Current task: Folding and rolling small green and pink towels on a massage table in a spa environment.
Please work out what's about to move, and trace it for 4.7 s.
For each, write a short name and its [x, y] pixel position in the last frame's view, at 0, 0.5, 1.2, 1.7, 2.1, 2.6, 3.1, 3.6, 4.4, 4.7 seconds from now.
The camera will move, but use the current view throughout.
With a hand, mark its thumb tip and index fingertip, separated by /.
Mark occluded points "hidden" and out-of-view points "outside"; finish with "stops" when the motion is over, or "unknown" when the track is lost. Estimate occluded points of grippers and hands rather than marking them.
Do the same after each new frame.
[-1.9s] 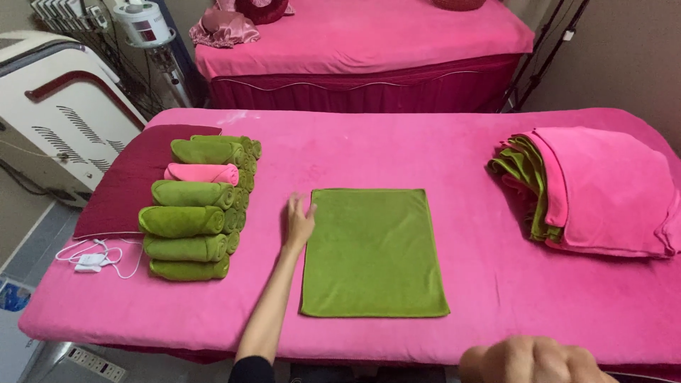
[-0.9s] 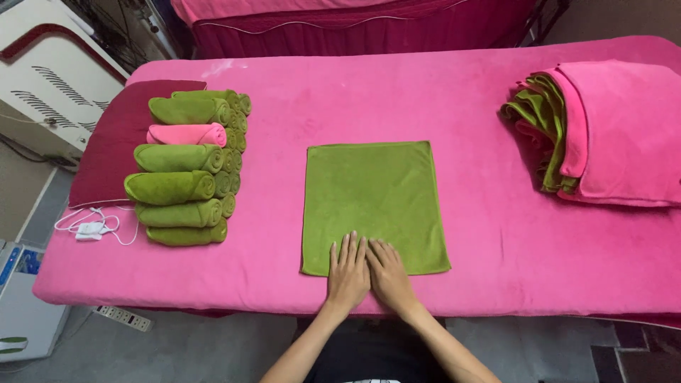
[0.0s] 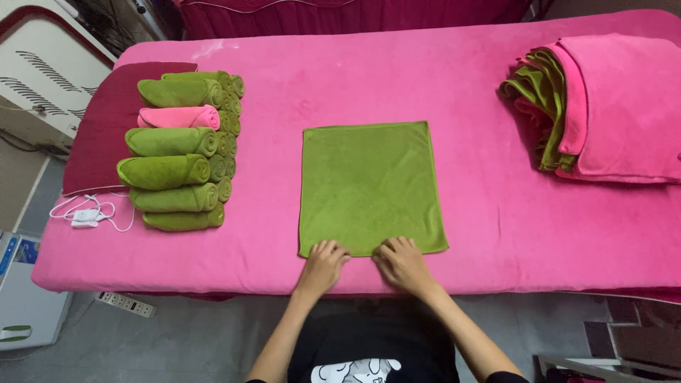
left hand: [350, 258]/[348, 256] [320, 258]/[316, 256] [357, 220]/[349, 201] [358, 199]/[354, 182] [362, 177]/[362, 160] [363, 163]/[361, 147] [361, 149]/[356, 134] [361, 152]/[355, 138] [363, 206]/[357, 188] [343, 214]/[335, 193]
right hand: [375, 259]/[377, 255] [414, 252]/[418, 250] [389, 214]/[391, 199] [379, 196]/[378, 182] [364, 177]/[361, 164] [365, 161]/[362, 147] [369, 146]/[371, 132] [391, 145]/[399, 132] [396, 185]/[403, 169] [354, 223]/[357, 203]

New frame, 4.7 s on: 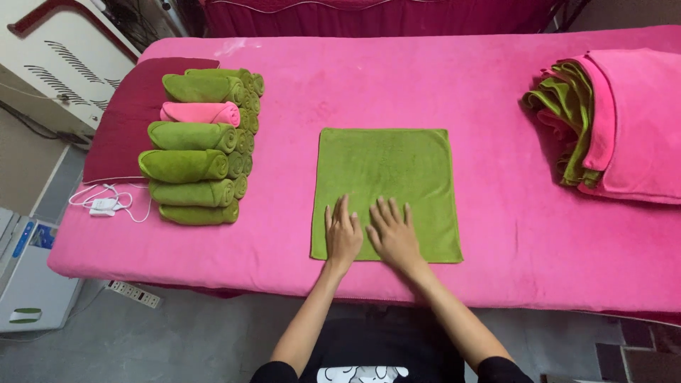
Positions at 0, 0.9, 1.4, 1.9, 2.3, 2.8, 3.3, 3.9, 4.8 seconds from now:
left hand: [355, 216]/[349, 195] [407, 251]/[406, 228] [340, 264]/[331, 241] [379, 206]/[379, 186] [373, 173]/[372, 156] [334, 138]/[331, 127] [333, 133]/[318, 125] [330, 128]/[319, 123] [336, 129]/[331, 133]
right hand: [367, 225]/[370, 206] [434, 250]/[444, 232] [352, 236]/[355, 213] [384, 209]/[383, 191] [394, 167]/[393, 152] [417, 140]/[422, 129] [418, 140]/[426, 131] [418, 140]/[426, 130] [337, 220]/[336, 202]

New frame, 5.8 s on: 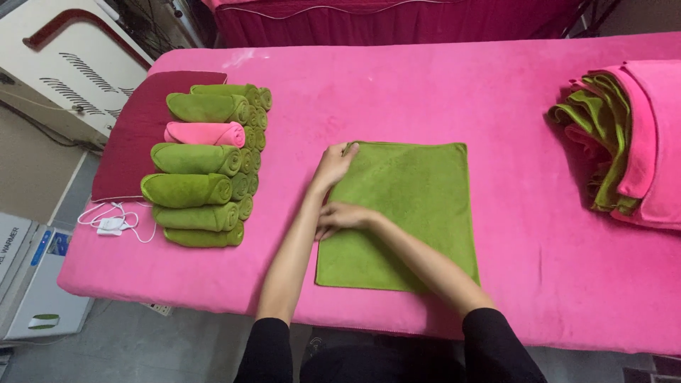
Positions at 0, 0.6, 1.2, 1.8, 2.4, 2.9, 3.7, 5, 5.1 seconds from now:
left hand: [357, 147]/[358, 158] [360, 147]/[361, 157] [362, 148]/[365, 154] [366, 154]/[371, 156] [364, 153]/[369, 154] [369, 149]/[372, 153] [380, 160]/[382, 161] [421, 226]/[423, 217] [420, 226]/[424, 218]
right hand: [312, 223]/[307, 227] [324, 210]/[319, 218] [337, 200]/[332, 208] [399, 157]/[391, 161] [365, 191]/[358, 194] [313, 238]/[304, 238] [408, 159]/[399, 157] [425, 148]/[428, 144] [425, 147]/[427, 145]

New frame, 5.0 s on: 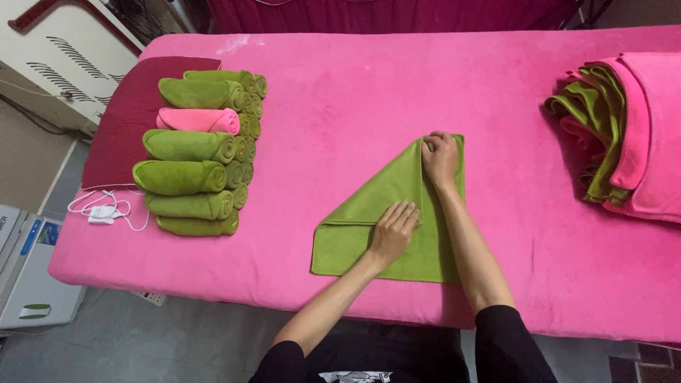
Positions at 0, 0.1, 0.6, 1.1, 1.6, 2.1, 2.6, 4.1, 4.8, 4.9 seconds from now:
left hand: [417, 222]/[419, 213] [416, 222]/[420, 213] [424, 233]/[416, 210] [328, 230]/[336, 215] [332, 224]/[342, 218] [327, 232]/[337, 223] [399, 232]/[384, 192] [335, 136]/[336, 130] stops
right hand: [422, 143]/[425, 139] [422, 142]/[424, 139] [424, 141]/[424, 138] [353, 198]/[344, 182] [350, 203]/[341, 182] [384, 181]/[382, 158] [425, 155]/[422, 144] [416, 160]/[421, 141] [314, 247]/[308, 217] [328, 227]/[321, 200]

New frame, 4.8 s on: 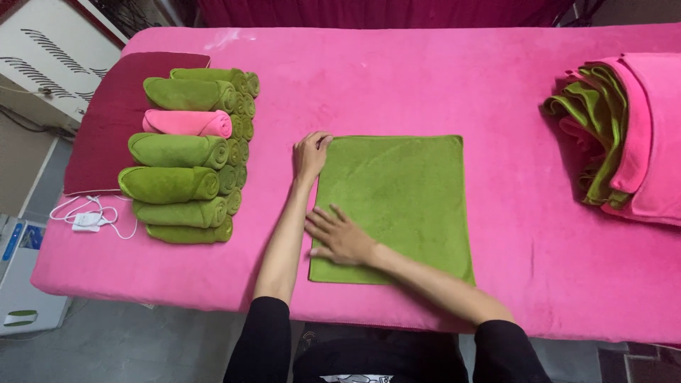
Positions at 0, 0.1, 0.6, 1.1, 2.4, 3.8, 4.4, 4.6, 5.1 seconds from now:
left hand: [331, 138]/[332, 136] [331, 138]/[332, 136] [333, 141]/[331, 141] [343, 136]/[343, 133] [369, 162]/[369, 158] [347, 214]/[355, 199] [332, 210]/[342, 193] [332, 210]/[343, 197] [320, 221]/[330, 209]
right hand: [307, 253]/[301, 222] [321, 232]/[314, 205] [386, 154]/[387, 144] [296, 231]/[291, 237] [401, 141]/[395, 143] [388, 152]/[385, 140] [370, 174]/[364, 155] [383, 171]/[380, 152] [381, 173]/[380, 152]

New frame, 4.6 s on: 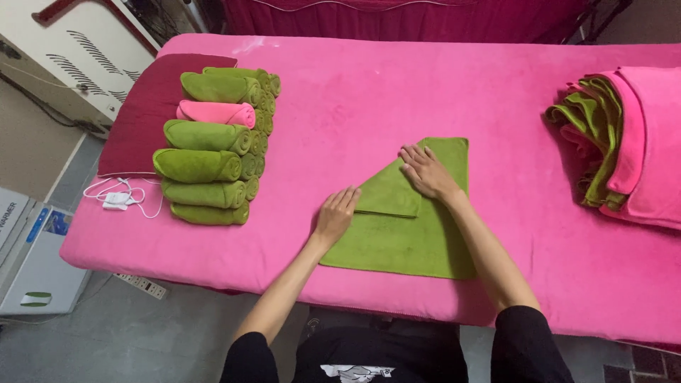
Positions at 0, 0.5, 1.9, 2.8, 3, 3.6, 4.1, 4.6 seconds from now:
left hand: [350, 205]/[360, 192] [338, 214]/[348, 203] [383, 199]/[372, 181] [378, 202]/[373, 193] [377, 202]/[374, 188] [358, 215]/[355, 205] [418, 217]/[410, 194] [408, 214]/[410, 204]
right hand: [400, 167]/[398, 150] [399, 169]/[398, 150] [391, 184]/[383, 169] [384, 185]/[384, 180] [382, 183]/[383, 177] [408, 157]/[411, 145] [426, 149]/[424, 137] [422, 147]/[424, 136]

